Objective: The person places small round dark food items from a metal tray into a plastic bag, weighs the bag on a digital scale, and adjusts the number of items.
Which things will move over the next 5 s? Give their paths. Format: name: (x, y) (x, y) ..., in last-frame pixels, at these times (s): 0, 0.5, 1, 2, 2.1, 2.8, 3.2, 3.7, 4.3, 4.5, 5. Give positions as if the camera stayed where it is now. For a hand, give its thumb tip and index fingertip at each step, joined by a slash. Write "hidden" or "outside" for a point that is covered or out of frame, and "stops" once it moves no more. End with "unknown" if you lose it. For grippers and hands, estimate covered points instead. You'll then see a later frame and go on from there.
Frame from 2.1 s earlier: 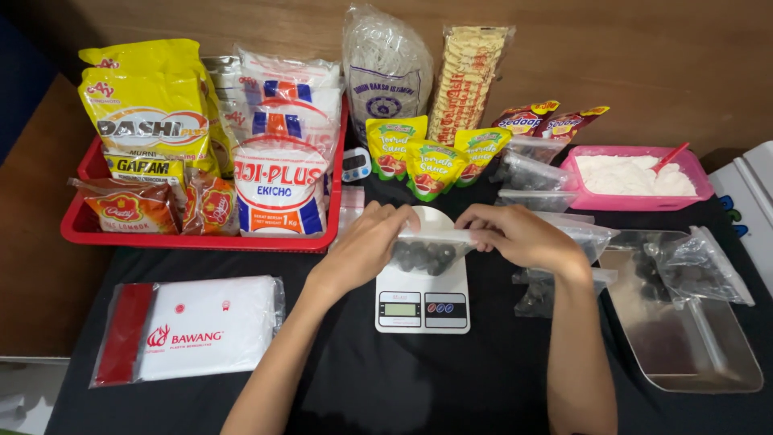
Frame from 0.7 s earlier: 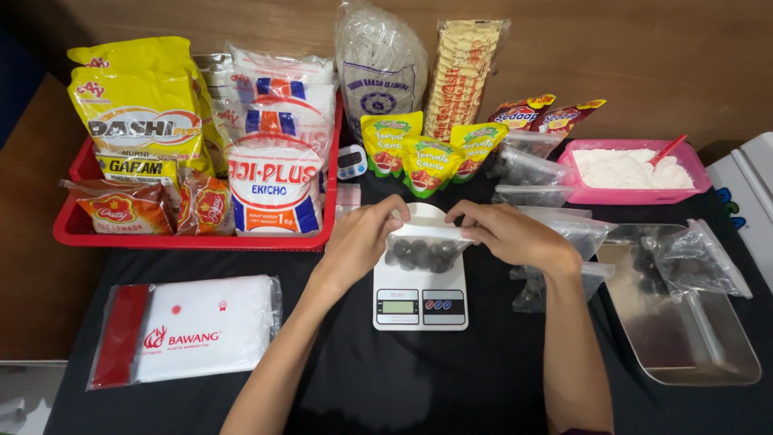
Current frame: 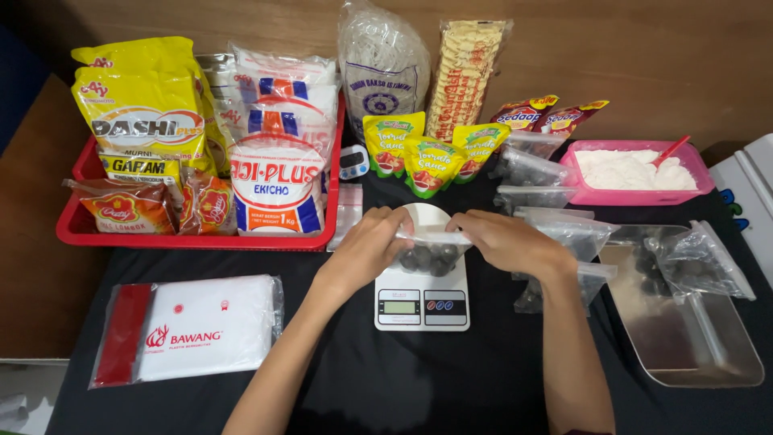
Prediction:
clear zip bag of dark round pieces: (429, 254) (414, 251) (414, 250) (415, 238) (416, 238) (589, 222) (688, 245) (661, 262) (661, 264) (672, 261) (672, 261)
clear zip bag of dark round pieces: (577, 286) (577, 286) (577, 286) (577, 286) (577, 286) (577, 286) (577, 286) (577, 286) (577, 286) (577, 286) (579, 306)
left hand: (407, 246)/(406, 233) (406, 245)/(405, 233) (406, 243)/(407, 225) (408, 217)/(399, 218) (408, 215)/(401, 216) (396, 244)/(390, 225) (381, 255)/(380, 245) (382, 258)/(383, 248) (378, 264)/(382, 254) (378, 266)/(383, 252) (376, 271)/(379, 258)
right hand: (465, 232)/(444, 217) (414, 247)/(411, 228) (414, 240)/(414, 231) (430, 218)/(436, 229) (431, 216)/(437, 227) (637, 208)/(629, 199) (724, 235)/(722, 239) (689, 251)/(689, 258) (682, 259)/(701, 237) (616, 280)/(605, 262) (571, 299)/(577, 292)

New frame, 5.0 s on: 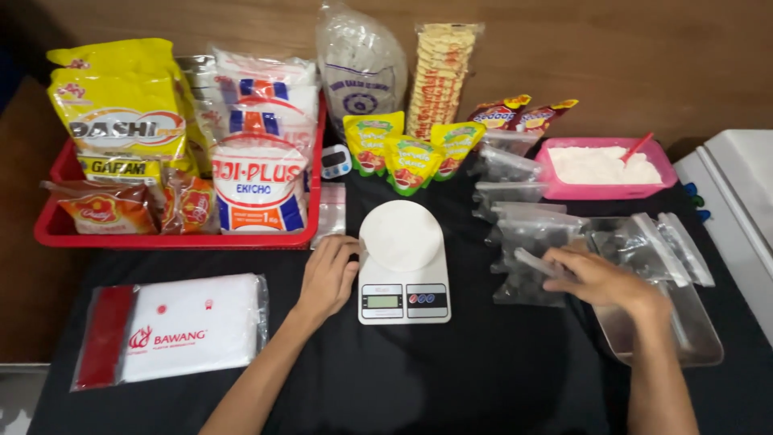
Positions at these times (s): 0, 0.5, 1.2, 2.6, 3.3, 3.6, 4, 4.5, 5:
clear zip bag of dark round pieces: (531, 278) (504, 276) (396, 235) (398, 227) (401, 230) (400, 232) (400, 228) (406, 232) (400, 233)
left hand: (356, 263)/(359, 251) (358, 244)/(365, 242) (389, 221)/(381, 225) (383, 216)/(384, 206) (390, 225)/(389, 209) (385, 222)/(382, 217) (382, 208)/(388, 201) (386, 234)/(389, 216) (384, 221)/(382, 226)
right hand: (543, 285)/(550, 279) (512, 273)/(513, 268) (409, 218)/(404, 210) (431, 203)/(424, 210) (435, 216)/(414, 208) (417, 220)/(399, 211) (428, 212)/(426, 216) (439, 213)/(413, 213) (410, 223)/(406, 218)

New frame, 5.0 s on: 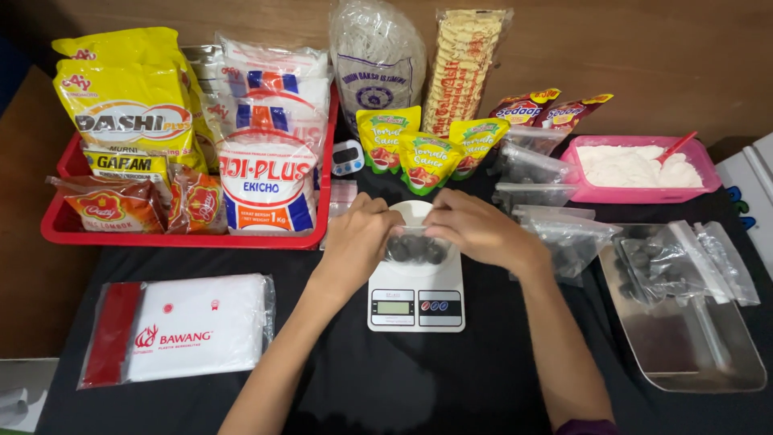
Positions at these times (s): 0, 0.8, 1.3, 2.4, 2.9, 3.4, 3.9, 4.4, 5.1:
clear zip bag of dark round pieces: (415, 244) (480, 216) (682, 250) (647, 260) stops
clear zip bag of dark round pieces: (572, 243) (572, 243) (572, 243) (572, 243) (572, 243) (562, 260) (547, 265) (428, 241) (421, 236)
left hand: (399, 229)/(397, 234) (392, 206)/(385, 195) (405, 213)/(395, 181) (384, 251)/(373, 213) (383, 253)/(373, 215) (382, 259)/(378, 217) (448, 254)/(453, 237) (428, 218)/(425, 222) (403, 198)/(399, 198)
right hand: (427, 232)/(422, 225) (495, 196)/(491, 200) (715, 231)/(713, 235) (654, 248)/(653, 250) (595, 243)/(592, 216) (574, 273)/(572, 234) (560, 269)/(549, 232) (453, 230)/(437, 209) (471, 198)/(462, 194)

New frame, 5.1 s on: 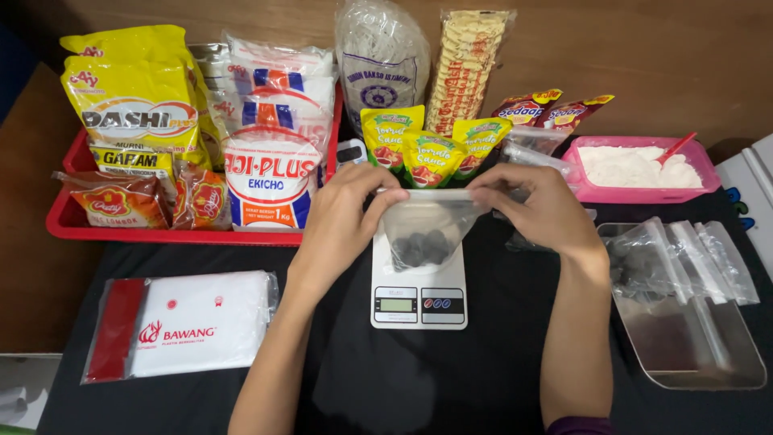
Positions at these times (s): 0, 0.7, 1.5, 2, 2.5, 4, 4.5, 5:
left hand: (407, 193)/(403, 193) (416, 192)/(416, 186) (412, 201)/(406, 198) (406, 189)/(413, 191) (408, 213)/(407, 201) (411, 214)/(401, 214) (405, 211)/(414, 207) (407, 223)/(407, 211)
right hand: (474, 194)/(465, 190) (457, 193)/(455, 191) (457, 198)/(447, 188) (468, 197)/(463, 203) (463, 190)/(447, 187) (435, 213)/(438, 214) (457, 210)/(448, 212) (440, 217)/(436, 211)

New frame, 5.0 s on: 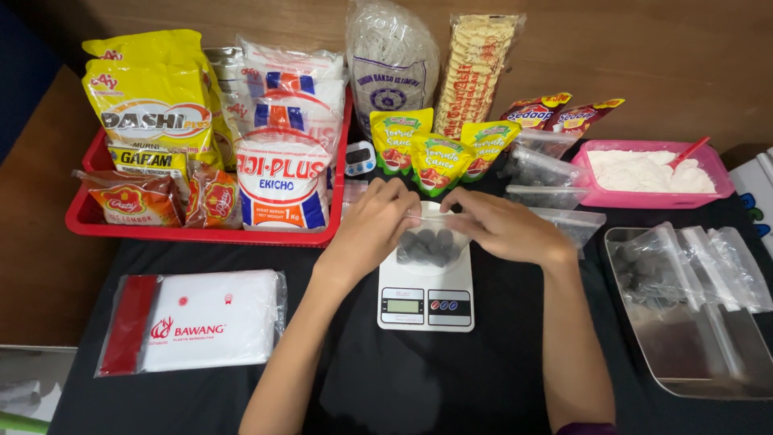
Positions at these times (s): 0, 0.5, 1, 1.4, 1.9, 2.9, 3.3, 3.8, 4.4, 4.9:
clear zip bag of dark round pieces: (430, 240) (429, 240) (430, 238) (430, 240) (428, 239) (764, 338) (759, 346) (748, 340) (734, 342) (734, 342)
clear zip bag of dark round pieces: (572, 227) (572, 227) (572, 227) (572, 227) (572, 227) (572, 227) (572, 227) (572, 227) (572, 227) (551, 236)
left hand: (415, 224)/(415, 212) (413, 212)/(409, 215) (413, 224)/(417, 210) (412, 215)/(414, 216) (418, 213)/(416, 198) (394, 238)/(393, 236) (382, 242)/(387, 241) (375, 244)/(384, 240) (394, 253)/(395, 226) (390, 254)/(387, 226)
right hand: (448, 218)/(443, 213) (452, 221)/(456, 222) (460, 215)/(458, 221) (448, 216)/(447, 221) (426, 219)/(428, 217) outside outside outside (653, 257)/(650, 247) (560, 239)/(564, 220)

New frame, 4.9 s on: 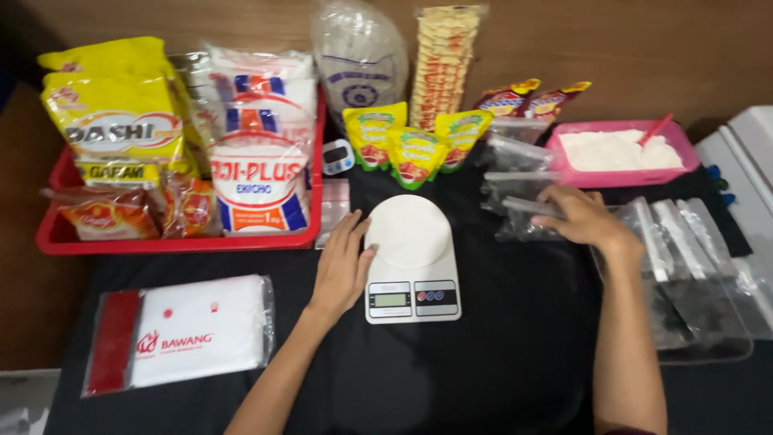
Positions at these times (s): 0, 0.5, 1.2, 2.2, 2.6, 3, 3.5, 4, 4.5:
clear zip bag of dark round pieces: (529, 219) (532, 229) (388, 226) (397, 235) stops
left hand: (373, 248)/(369, 221) (369, 247)/(367, 221) (389, 213)/(381, 207) (388, 210)/(380, 214) (392, 228)/(389, 212) (393, 221)/(382, 223) (373, 220)/(391, 208) (390, 225)/(383, 218) (384, 217)/(377, 226)
right hand: (538, 221)/(542, 203) (536, 225)/(544, 231) (398, 214)/(396, 206) (439, 209)/(438, 210) (440, 200)/(423, 202) (416, 220)/(412, 217) (427, 211)/(407, 210) (410, 234)/(401, 210) (416, 220)/(430, 224)

